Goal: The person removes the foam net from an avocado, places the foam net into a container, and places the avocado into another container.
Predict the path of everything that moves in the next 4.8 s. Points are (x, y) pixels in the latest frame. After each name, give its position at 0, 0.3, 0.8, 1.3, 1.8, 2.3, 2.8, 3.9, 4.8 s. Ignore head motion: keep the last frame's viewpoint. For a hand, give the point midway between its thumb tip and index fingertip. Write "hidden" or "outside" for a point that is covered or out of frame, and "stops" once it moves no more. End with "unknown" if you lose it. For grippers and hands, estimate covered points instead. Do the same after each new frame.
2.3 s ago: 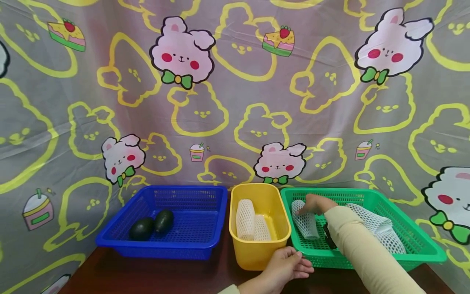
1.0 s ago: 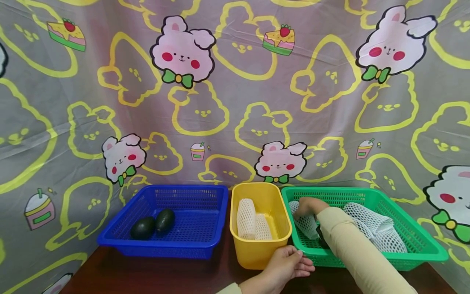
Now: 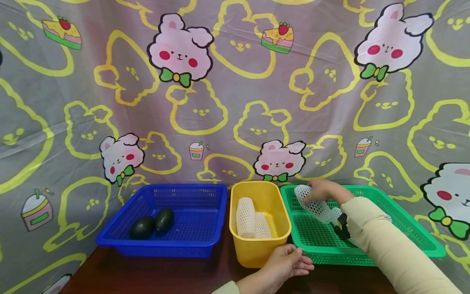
dark green avocado: (311, 201) (313, 198) (314, 201) (311, 215) (303, 242) (285, 263) (268, 281) (258, 284) (258, 284)
white foam net sleeve: (314, 205) (316, 202) (318, 206) (314, 221) (306, 247) (285, 263) (268, 281) (258, 284) (258, 283)
left hand: (305, 254) (305, 255) (304, 257) (290, 258) (270, 264) (250, 269) (239, 270) (239, 281) (242, 278)
right hand: (307, 197) (308, 193) (310, 197) (306, 210) (294, 238) (279, 264) (261, 285) (254, 288) (254, 288)

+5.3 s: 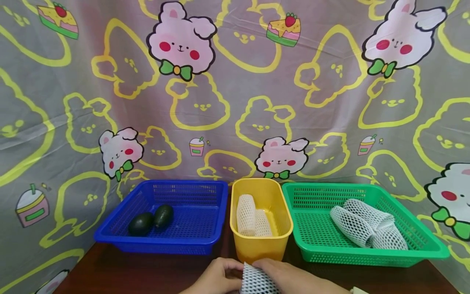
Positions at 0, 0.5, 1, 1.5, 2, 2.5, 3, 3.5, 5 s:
dark green avocado: (258, 283) (261, 282) (260, 280) (258, 280) (256, 280) (253, 279) (250, 278) (247, 277) (236, 271)
white foam net sleeve: (259, 282) (263, 280) (265, 278) (267, 279) (266, 280) (267, 279) (268, 280) (267, 279) (269, 236)
left hand: (247, 280) (247, 283) (251, 280) (256, 287) (255, 289) (251, 283) (249, 279) (248, 279) (232, 273)
right hand: (256, 286) (267, 286) (268, 289) (268, 290) (276, 293) (280, 291) (277, 286) (275, 287) (279, 242)

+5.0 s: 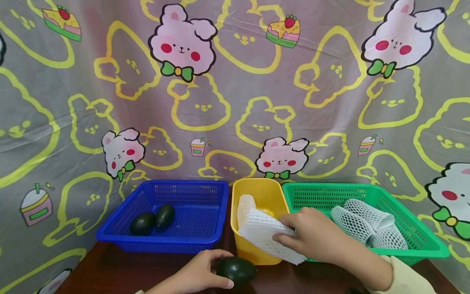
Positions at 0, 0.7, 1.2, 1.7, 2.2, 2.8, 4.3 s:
dark green avocado: (236, 270) (235, 269) (235, 269) (235, 269) (234, 268) (233, 268) (209, 239)
white foam net sleeve: (269, 234) (264, 188) (262, 195) (262, 195) (262, 197) (259, 200) (266, 205)
left hand: (233, 271) (231, 270) (232, 270) (231, 270) (231, 269) (230, 270) (204, 238)
right hand: (279, 240) (270, 193) (269, 201) (267, 207) (267, 211) (265, 213) (251, 211)

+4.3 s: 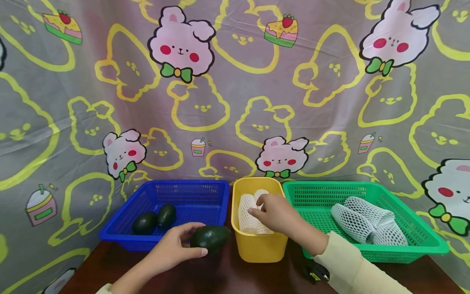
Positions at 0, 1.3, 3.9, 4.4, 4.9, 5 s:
dark green avocado: (210, 238) (167, 214) hidden hidden (158, 230) (158, 230)
left hand: (206, 238) (165, 216) unknown
right hand: (252, 211) (212, 254) (212, 239) (213, 239) (212, 242) (212, 244)

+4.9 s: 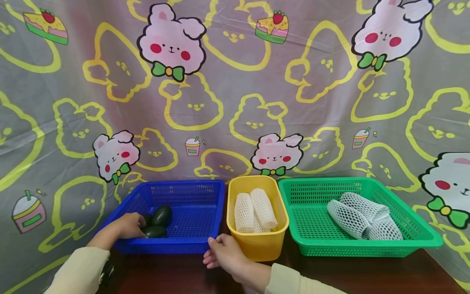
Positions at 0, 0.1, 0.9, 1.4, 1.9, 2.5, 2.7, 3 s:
left hand: (145, 233) (146, 232) (171, 226) (197, 228) (225, 243) (262, 259) (273, 260) (286, 259)
right hand: (208, 243) (208, 245) (215, 248) (232, 233) (257, 217) (289, 204) (303, 199) (317, 199)

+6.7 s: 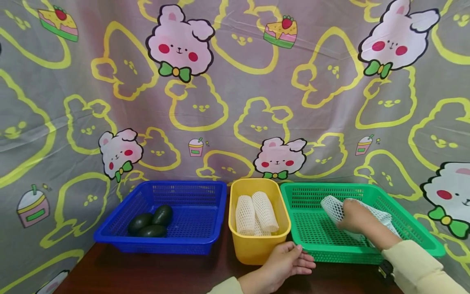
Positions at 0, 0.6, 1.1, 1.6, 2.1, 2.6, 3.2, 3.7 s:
avocado wrapped in white foam net: (335, 210) (329, 202) (319, 203) (308, 213) (289, 237) (269, 257) (257, 273) (253, 278)
left hand: (304, 251) (305, 255) (294, 261) (277, 265) (257, 261) (241, 260) (231, 264) (231, 271)
right hand: (342, 220) (334, 210) (322, 208) (309, 217) (289, 240) (272, 259) (256, 276) (253, 282)

